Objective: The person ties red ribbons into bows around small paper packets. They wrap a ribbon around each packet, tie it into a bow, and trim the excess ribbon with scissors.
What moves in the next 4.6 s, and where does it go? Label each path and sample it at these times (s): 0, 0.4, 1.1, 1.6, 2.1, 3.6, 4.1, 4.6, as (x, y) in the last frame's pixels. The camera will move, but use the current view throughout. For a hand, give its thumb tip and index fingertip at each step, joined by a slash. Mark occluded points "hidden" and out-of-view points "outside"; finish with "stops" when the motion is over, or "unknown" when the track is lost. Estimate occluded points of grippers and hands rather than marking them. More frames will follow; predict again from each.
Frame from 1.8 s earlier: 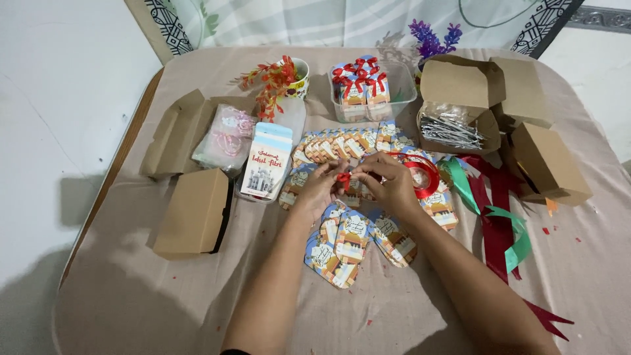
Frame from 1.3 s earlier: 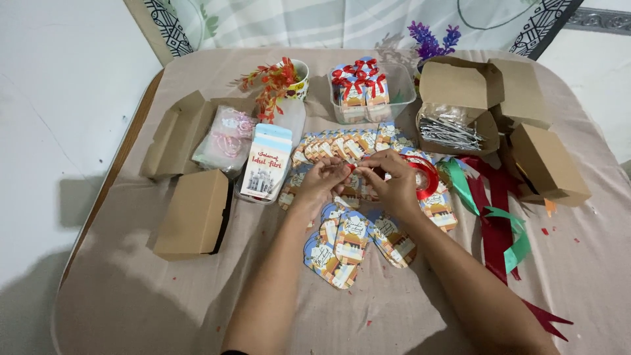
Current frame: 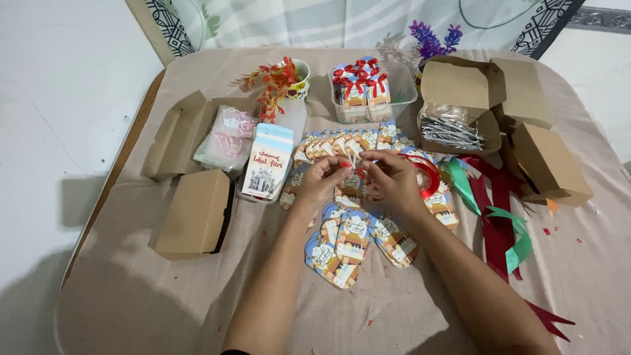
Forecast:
left hand: (352, 171)/(349, 163) (354, 177)/(349, 166) (361, 181)/(354, 164) (359, 178)/(350, 167) (350, 170)/(337, 162) (353, 178)/(341, 170) stops
right hand: (363, 165)/(360, 154) (361, 164)/(358, 168) (362, 165)/(365, 173) (363, 166)/(365, 175) (357, 166)/(359, 161) (359, 170)/(360, 175) (361, 171)/(363, 177) (357, 166)/(356, 166)

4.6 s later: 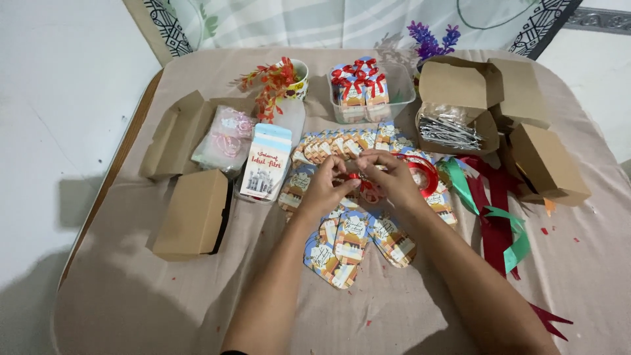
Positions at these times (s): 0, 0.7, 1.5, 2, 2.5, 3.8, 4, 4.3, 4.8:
small red ribbon bow with twist tie: (358, 179) (357, 179) (346, 165) (349, 170) (355, 175) (356, 173) stops
left hand: (355, 181)/(339, 172) (353, 182)/(339, 174) (347, 167)/(331, 163) (355, 173)/(343, 162) (362, 184)/(354, 172) (357, 170)/(353, 177) stops
right hand: (357, 166)/(356, 166) (359, 170)/(361, 171) (356, 169)/(357, 162) (360, 168)/(359, 170) (360, 168)/(360, 170) (360, 163)/(357, 155) (351, 173)/(351, 171) (353, 180)/(353, 181) (353, 178)/(355, 175)

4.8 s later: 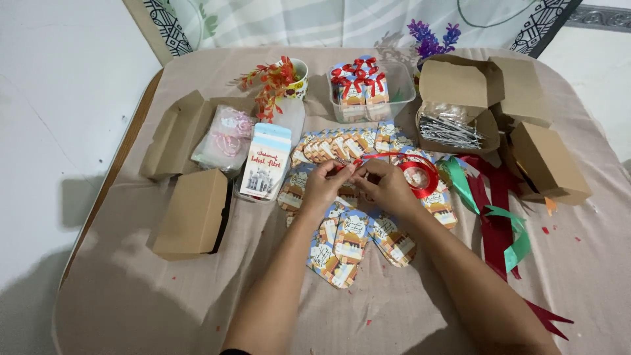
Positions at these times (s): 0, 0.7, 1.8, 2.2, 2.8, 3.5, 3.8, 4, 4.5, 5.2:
small red ribbon bow with twist tie: (353, 168) (352, 169) (352, 169) (353, 169) (348, 178) (344, 184) stops
left hand: (353, 168)/(350, 173) (356, 173)/(352, 170) (360, 174)/(356, 169) (363, 177)/(356, 169) (349, 165)/(343, 163) (352, 166)/(349, 164) (350, 165)/(348, 165) (349, 164)/(348, 163) (349, 162)/(348, 165) (348, 165)/(344, 169)
right hand: (351, 177)/(354, 174) (361, 164)/(359, 160) (359, 170)/(359, 167) (357, 170)/(356, 168) (352, 182)/(351, 179) (350, 185)/(349, 183) (349, 186)/(348, 183) (348, 184)/(348, 180) stops

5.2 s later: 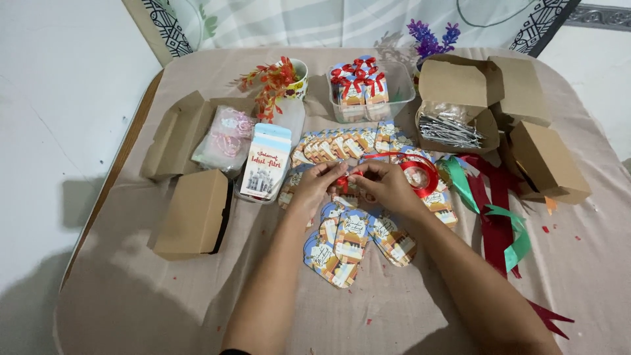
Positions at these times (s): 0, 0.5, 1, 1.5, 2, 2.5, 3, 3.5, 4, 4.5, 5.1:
small red ribbon bow with twist tie: (343, 181) (344, 181) (346, 181) (356, 168) (354, 167) (356, 170) (364, 181) (358, 174) (350, 171) (347, 175) (345, 176)
left hand: (348, 165)/(344, 170) (349, 168)/(347, 171) (349, 168)/(346, 171) (359, 172)/(354, 166) (354, 169)/(352, 167) (355, 170)/(354, 169) (360, 182)/(361, 182) (353, 172)/(352, 173) (343, 160)/(347, 168) stops
right hand: (351, 182)/(349, 177) (350, 182)/(350, 178) (351, 180)/(351, 174) (354, 170)/(357, 166) (355, 170)/(359, 157) (358, 174)/(352, 153) (358, 161)/(357, 177) (363, 160)/(362, 160) (357, 171)/(355, 160) stops

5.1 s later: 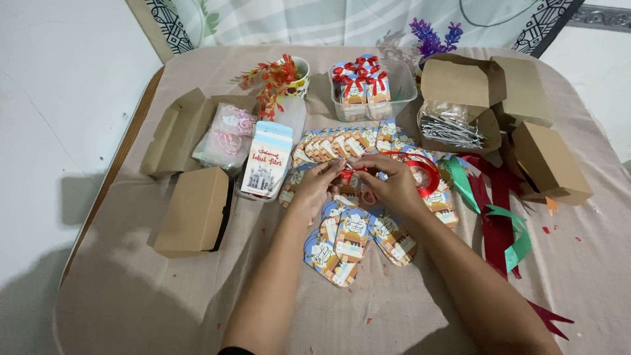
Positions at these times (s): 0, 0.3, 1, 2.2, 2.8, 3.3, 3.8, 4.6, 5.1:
small red ribbon bow with twist tie: (346, 175) (346, 175) (359, 158) (360, 158) (360, 157) (360, 157) (359, 158) (361, 158) (363, 155)
small printed paper packet: hidden hidden hidden hidden (319, 150) (322, 152) (324, 154) (338, 161) (326, 155)
small printed paper packet: hidden hidden hidden hidden hidden hidden (334, 158) (345, 178) (348, 183)
left hand: (345, 163)/(345, 166) (345, 165)/(344, 166) (365, 188)/(332, 164) (341, 173)/(320, 155) (332, 171)/(322, 154) (328, 167)/(326, 154) (317, 154)/(320, 148) (339, 162)/(333, 173) (321, 159)/(315, 144)
right hand: (355, 174)/(353, 162) (354, 174)/(352, 165) (366, 162)/(365, 154) stops

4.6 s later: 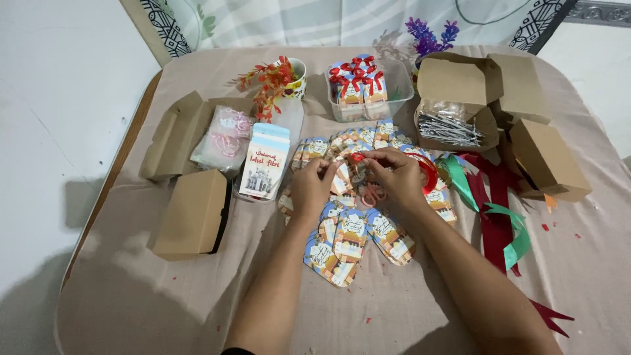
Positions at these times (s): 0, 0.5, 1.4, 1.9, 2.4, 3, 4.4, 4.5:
small red ribbon bow with twist tie: (358, 158) (360, 155) (382, 140) (370, 147) (367, 148) (365, 149) (362, 150) (358, 155)
small printed paper packet: (335, 162) (324, 156) (341, 155) (350, 158) (350, 161) (352, 172) (339, 175) (340, 176)
left hand: (336, 162)/(331, 173) (319, 160)/(313, 145) (319, 150)/(315, 144) (335, 157)/(331, 150) (340, 158)/(334, 153) (348, 162)/(344, 164) (340, 161)/(330, 158) (341, 164)/(332, 159)
right hand: (363, 161)/(363, 153) (362, 162)/(364, 152) (386, 145)/(388, 137) (373, 152)/(375, 144) (370, 153)/(373, 146) (368, 155)/(371, 149) stops

